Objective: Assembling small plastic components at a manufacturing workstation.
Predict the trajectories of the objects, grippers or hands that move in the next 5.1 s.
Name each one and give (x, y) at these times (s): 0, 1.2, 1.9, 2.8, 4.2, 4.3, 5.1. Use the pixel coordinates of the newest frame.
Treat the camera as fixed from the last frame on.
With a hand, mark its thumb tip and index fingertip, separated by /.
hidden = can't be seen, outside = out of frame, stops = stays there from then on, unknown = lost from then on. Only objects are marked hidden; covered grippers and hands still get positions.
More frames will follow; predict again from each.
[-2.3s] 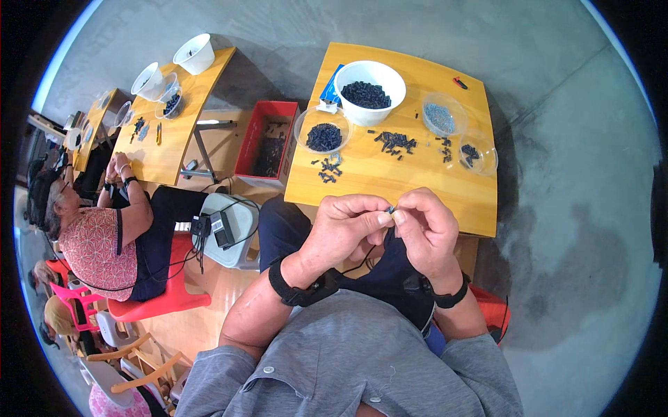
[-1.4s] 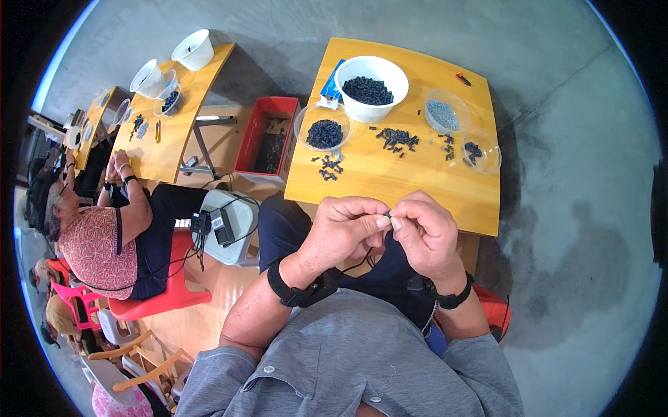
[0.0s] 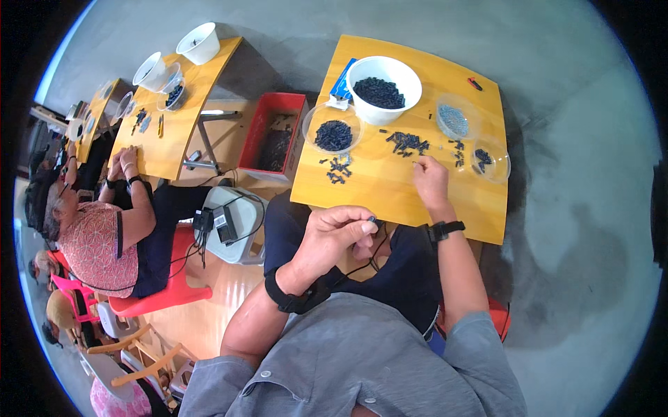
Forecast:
small black plastic housing: (373, 220) (384, 227) (385, 226) (393, 224) (400, 239) (400, 240) (401, 231)
left hand: (368, 225)/(372, 221) (379, 232)/(385, 229) (386, 227)/(392, 226) (392, 227)/(397, 229) (395, 242)/(406, 238) (395, 242)/(406, 239) (386, 242)/(394, 239)
right hand: (417, 165)/(418, 164) (398, 226)/(396, 224) (396, 227)/(395, 223) (402, 222)/(398, 221) (411, 219)/(400, 263) (410, 219)/(400, 263) (383, 225)/(360, 234)

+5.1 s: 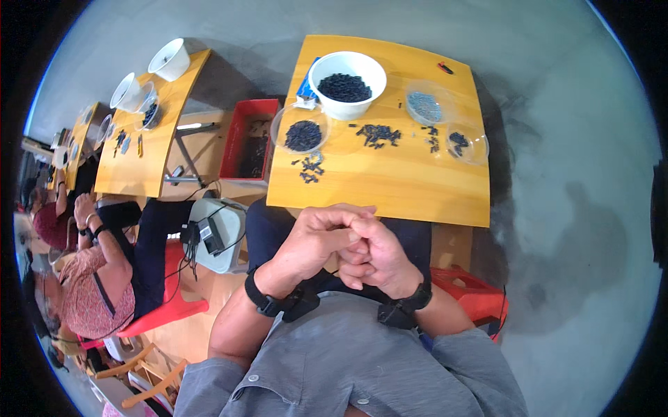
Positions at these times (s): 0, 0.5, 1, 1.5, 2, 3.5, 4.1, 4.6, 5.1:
small black plastic housing: hidden hidden hidden hidden (360, 132) hidden (346, 222) stops
left hand: (359, 235)/(367, 231) (372, 221)/(381, 222) (362, 221)/(366, 208) (345, 224)/(348, 220) (333, 227)/(336, 222) (341, 210)/(346, 210) (340, 226)/(346, 225) (339, 228)/(342, 231) (340, 230)/(342, 232)
right hand: (356, 218)/(333, 230) (390, 194)/(373, 237) (388, 199)/(383, 221) (465, 137)/(473, 141) (370, 138)/(367, 133) (352, 212)/(346, 209) (406, 163)/(405, 163) (412, 138)/(417, 140) (413, 144)/(416, 146)

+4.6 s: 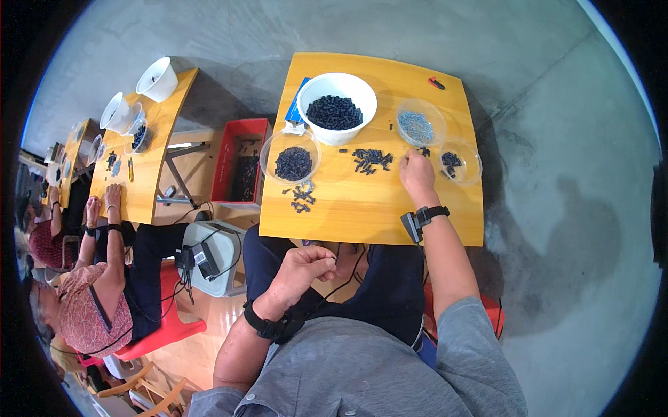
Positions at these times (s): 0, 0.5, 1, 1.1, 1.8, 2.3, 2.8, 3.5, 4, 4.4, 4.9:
small black plastic housing: (335, 259) (335, 256) (335, 252) (336, 252) (338, 254) (336, 242) (341, 250) (348, 262) (347, 264) (348, 265) (352, 272)
tiny light blue insert: hidden hidden hidden hidden hidden hidden (364, 214) (352, 256) (349, 261) (351, 265) (354, 271)
left hand: (333, 259)/(335, 262) (333, 260)/(335, 262) (333, 258)/(337, 259) (333, 255)/(337, 256) (334, 255)/(339, 254) (330, 246)/(334, 238) (336, 253)/(342, 250) (345, 266)/(351, 261) (346, 268)/(351, 265) (347, 269)/(350, 268) (351, 276)/(354, 274)
right hand: (404, 159)/(409, 161) (405, 167)/(408, 168) (403, 173)/(406, 172) (402, 173)/(405, 171) (401, 170)/(403, 169) (401, 176)/(399, 173) (369, 217)/(366, 219) (360, 256)/(353, 257) (357, 261)/(353, 261) (357, 265)/(353, 263) (362, 273)/(362, 270)

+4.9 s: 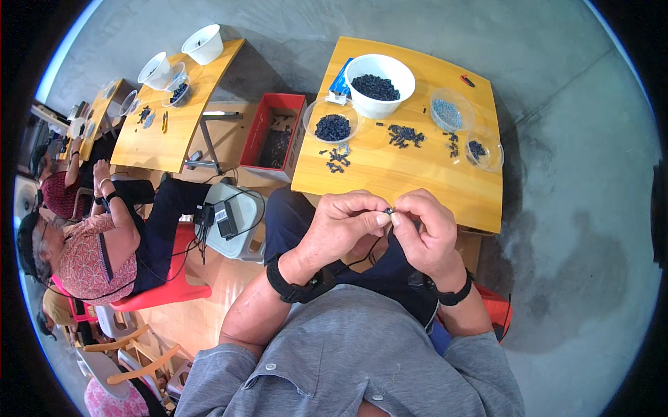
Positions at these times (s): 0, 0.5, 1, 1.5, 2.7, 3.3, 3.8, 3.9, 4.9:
small black plastic housing: (388, 211) (389, 216) (377, 226) (367, 234) (361, 225) (363, 211) (377, 205) (378, 205) (386, 210)
small black plastic plug: hidden hidden hidden hidden hidden hidden (408, 170) (405, 180) (392, 204)
left hand: (386, 215)/(389, 215) (386, 220)/(391, 219) (380, 231)/(384, 231) (365, 239)/(368, 239) (360, 229)/(363, 227) (361, 216)/(365, 214) (373, 209)/(377, 207) (376, 209)/(379, 207) (386, 213)/(391, 210)
right hand: (398, 212)/(399, 206) (399, 219)/(400, 217) (391, 231)/(389, 231) (410, 166)/(409, 164) (404, 150)/(405, 150) (419, 152)/(420, 153) (413, 173)/(408, 168) (411, 179)/(406, 174) (399, 207)/(396, 202)

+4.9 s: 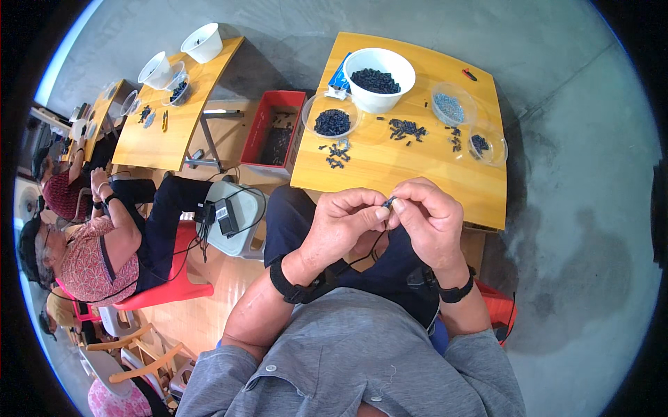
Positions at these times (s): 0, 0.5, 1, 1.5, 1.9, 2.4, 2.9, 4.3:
small black plastic housing: (386, 205) (386, 203) (383, 206) (389, 202) (390, 199) (400, 216) hidden hidden
left hand: (386, 208)/(391, 206) (386, 207)/(390, 206) (384, 210)/(388, 212) (387, 205)/(393, 206) (388, 206)/(393, 201) (398, 219)/(405, 220) (400, 236)/(411, 232) (362, 211)/(364, 207)
right hand: (399, 202)/(396, 197) (396, 203)/(395, 198) (392, 206)/(391, 200) (399, 199)/(394, 195) (414, 182)/(394, 212) (414, 193)/(393, 234) (401, 215)/(399, 245) (485, 146)/(491, 152)

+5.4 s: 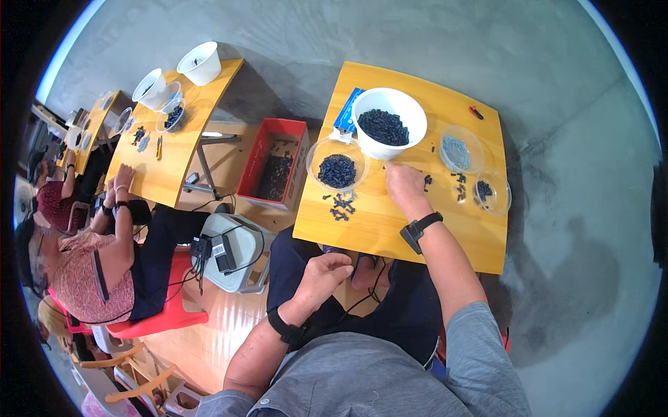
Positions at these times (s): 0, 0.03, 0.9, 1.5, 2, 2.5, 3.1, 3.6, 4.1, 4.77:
small black plastic housing: (384, 167) (385, 167) (391, 246) (384, 259) (379, 268) (378, 267) (391, 261) (399, 274) (399, 293) (401, 312)
tiny light blue insert: hidden hidden hidden hidden hidden hidden (427, 208) (407, 252) (399, 274) (398, 282)
left hand: (349, 268)/(350, 263) (349, 268)/(350, 263) (375, 248)/(377, 238) (364, 250)/(371, 253) (367, 268)/(372, 270) (366, 270)/(371, 269) (379, 262)/(383, 259) (387, 266)/(391, 262) (389, 275)/(394, 272) (391, 284)/(396, 281)
right hand: (393, 171)/(391, 170) (392, 172)/(391, 170) (393, 243)/(389, 241) (400, 230)/(396, 230) (436, 187)/(435, 180) (432, 183)/(433, 183) (431, 209)/(429, 209) (414, 251)/(410, 251) (409, 272)/(402, 273) (404, 286)/(402, 284)

